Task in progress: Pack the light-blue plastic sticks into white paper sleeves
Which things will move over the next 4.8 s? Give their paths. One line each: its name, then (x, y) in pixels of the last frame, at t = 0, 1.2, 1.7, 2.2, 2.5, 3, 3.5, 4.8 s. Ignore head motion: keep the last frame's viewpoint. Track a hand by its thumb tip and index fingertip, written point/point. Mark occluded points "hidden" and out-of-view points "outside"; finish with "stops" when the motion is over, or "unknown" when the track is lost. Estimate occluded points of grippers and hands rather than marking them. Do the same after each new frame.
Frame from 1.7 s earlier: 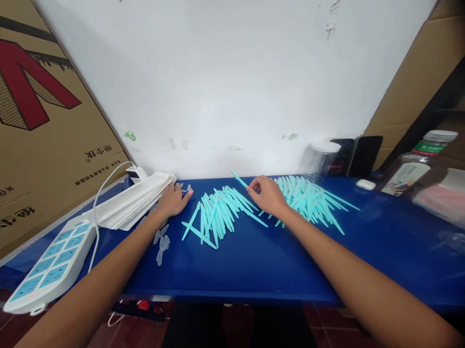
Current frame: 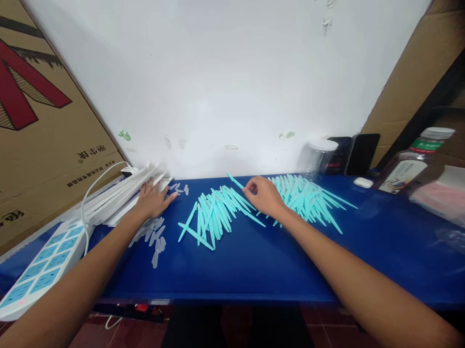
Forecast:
pile of clear plastic caps: (154, 232) (159, 235) (163, 218) (165, 218) (160, 219) (160, 219) (165, 215) (173, 207)
left hand: (177, 194)/(169, 188) (197, 196)/(194, 183) (149, 216)/(157, 198) (169, 206)/(168, 192) (160, 201)/(161, 195) (151, 209)/(152, 202) (153, 217)/(152, 204) (177, 227)/(166, 192)

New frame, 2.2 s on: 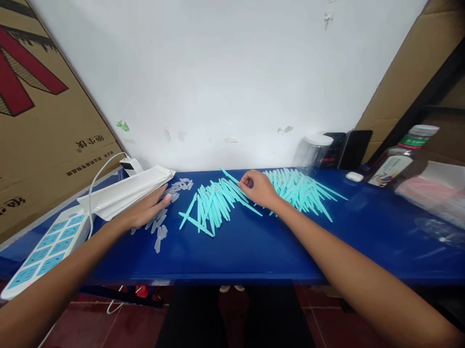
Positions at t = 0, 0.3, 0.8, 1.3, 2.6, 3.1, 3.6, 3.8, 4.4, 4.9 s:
pile of clear plastic caps: (166, 208) (161, 209) (161, 209) (166, 205) (174, 197) (184, 188) (183, 193) (184, 195) (171, 192) (171, 192)
light-blue plastic stick: (235, 181) (235, 179) (236, 180) (235, 180) (234, 181) (234, 181) (233, 179) (232, 180) (231, 172) (224, 180)
left hand: (170, 196)/(168, 183) (161, 191)/(161, 186) (152, 198)/(152, 193) (154, 206)/(152, 194) (177, 217)/(166, 183) (191, 195)/(183, 171) (197, 185)/(197, 174) (200, 187)/(200, 176) (206, 177)/(209, 172) (209, 182)/(207, 180)

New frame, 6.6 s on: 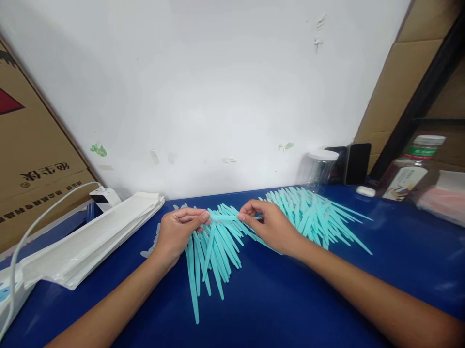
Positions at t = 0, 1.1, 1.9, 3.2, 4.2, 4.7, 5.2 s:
light-blue plastic stick: hidden (234, 230) (244, 229) (226, 219) (234, 212) (259, 190) hidden
clear plastic cap: hidden hidden (173, 234) (202, 212) (213, 212) (247, 189) hidden
left hand: (211, 214)/(206, 214) (185, 229)/(176, 230) (175, 244)/(165, 244) (205, 211)/(202, 211) (210, 217)/(209, 210) (201, 212)/(200, 198) (186, 217)/(191, 212)
right hand: (239, 215)/(240, 220) (232, 233)/(249, 239) (255, 246)/(268, 247) (240, 217)/(247, 226) (247, 207)/(254, 217) (260, 193)/(263, 201) (251, 220)/(259, 222)

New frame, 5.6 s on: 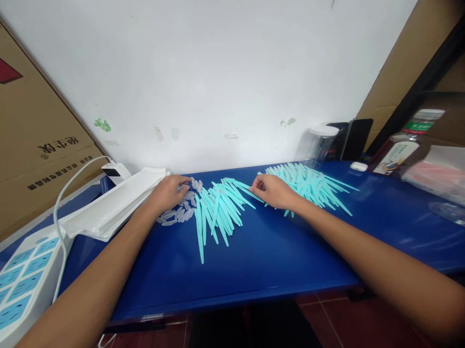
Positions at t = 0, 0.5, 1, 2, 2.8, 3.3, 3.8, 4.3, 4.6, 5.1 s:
light-blue plastic stick: (245, 187) (238, 179) (235, 176) (228, 181) (227, 180) (226, 185) (277, 172) hidden hidden hidden
clear plastic cap: hidden (188, 188) (199, 182) (205, 181) (206, 179) (211, 185) (264, 173) hidden hidden hidden
left hand: (190, 188)/(193, 183) (192, 189)/(186, 192) (201, 182)/(197, 184) (205, 184)/(201, 179) (203, 184)/(200, 178) (211, 189)/(208, 183) (190, 184)/(190, 182) (198, 190)/(198, 192) (202, 188)/(200, 184) (196, 188)/(194, 189)
right hand: (251, 190)/(255, 193) (248, 186)/(252, 189) (245, 182)/(250, 185) (244, 184)/(247, 187) (245, 182)/(248, 186) (241, 185)/(245, 189) (285, 169)/(289, 173) (248, 195)/(256, 199) (251, 197)/(256, 200) (254, 201)/(257, 203)

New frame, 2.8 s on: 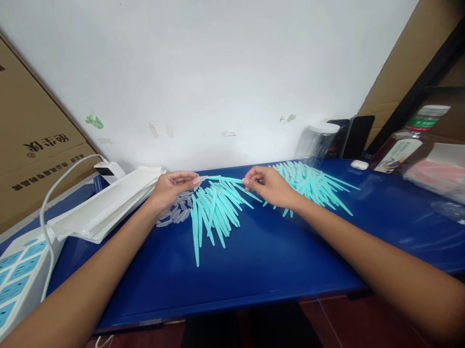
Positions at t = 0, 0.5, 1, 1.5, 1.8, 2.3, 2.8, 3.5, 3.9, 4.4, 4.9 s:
light-blue plastic stick: (224, 179) (223, 184) (275, 170) hidden hidden hidden hidden hidden hidden hidden hidden
light-blue plastic stick: hidden hidden (245, 192) (242, 190) (242, 191) (242, 192) (231, 178) (228, 179) (229, 177) (241, 167) hidden
clear plastic cap: (202, 178) (208, 184) (263, 171) hidden hidden hidden hidden hidden hidden hidden hidden
clear plastic cap: hidden hidden hidden hidden hidden (192, 185) (201, 178) (204, 180) (208, 182) (226, 168) hidden
left hand: (199, 183)/(196, 177) (207, 188)/(204, 182) (186, 183)/(186, 181) (194, 189)/(195, 191) (198, 187)/(197, 183) (192, 187)/(190, 188) (201, 178)/(200, 180) (203, 179)/(203, 181) (205, 181)/(206, 183) (196, 176)/(196, 176) (198, 187)/(202, 183)
right hand: (242, 181)/(246, 185) (238, 184)/(243, 188) (284, 168)/(288, 171) (246, 194)/(254, 198) (248, 196)/(254, 199) (252, 201)/(255, 202) (247, 177)/(247, 180) (244, 175)/(244, 177) (243, 175)/(243, 176) (253, 168)/(253, 169) (245, 191)/(249, 193)

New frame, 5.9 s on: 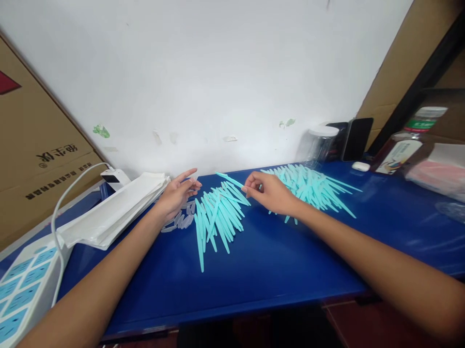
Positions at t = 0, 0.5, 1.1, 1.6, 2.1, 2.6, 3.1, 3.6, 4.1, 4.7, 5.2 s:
light-blue plastic stick: (233, 181) (228, 185) (228, 183) (226, 188) (228, 192) (262, 180) hidden hidden hidden hidden hidden
light-blue plastic stick: hidden hidden hidden hidden hidden hidden (234, 193) (233, 179) (223, 186) stops
clear plastic cap: (195, 180) (198, 182) (197, 183) (206, 184) (215, 190) (250, 177) hidden hidden hidden hidden hidden
clear plastic cap: hidden hidden hidden hidden hidden hidden (194, 194) (195, 185) (199, 182) stops
left hand: (197, 179)/(198, 172) (200, 183)/(198, 183) (206, 186)/(208, 182) (208, 189)/(208, 186) (212, 192)/(215, 191) (194, 190)/(194, 189) (197, 194)/(194, 195) (196, 183)/(196, 183) (201, 182)/(199, 179) stops
right hand: (242, 189)/(247, 192) (240, 193)/(245, 196) (242, 191)/(246, 193) (243, 190)/(245, 193) (240, 194)/(242, 197) (267, 181)/(271, 183) (243, 202)/(246, 202) (251, 185)/(252, 187) (244, 191)/(246, 195) stops

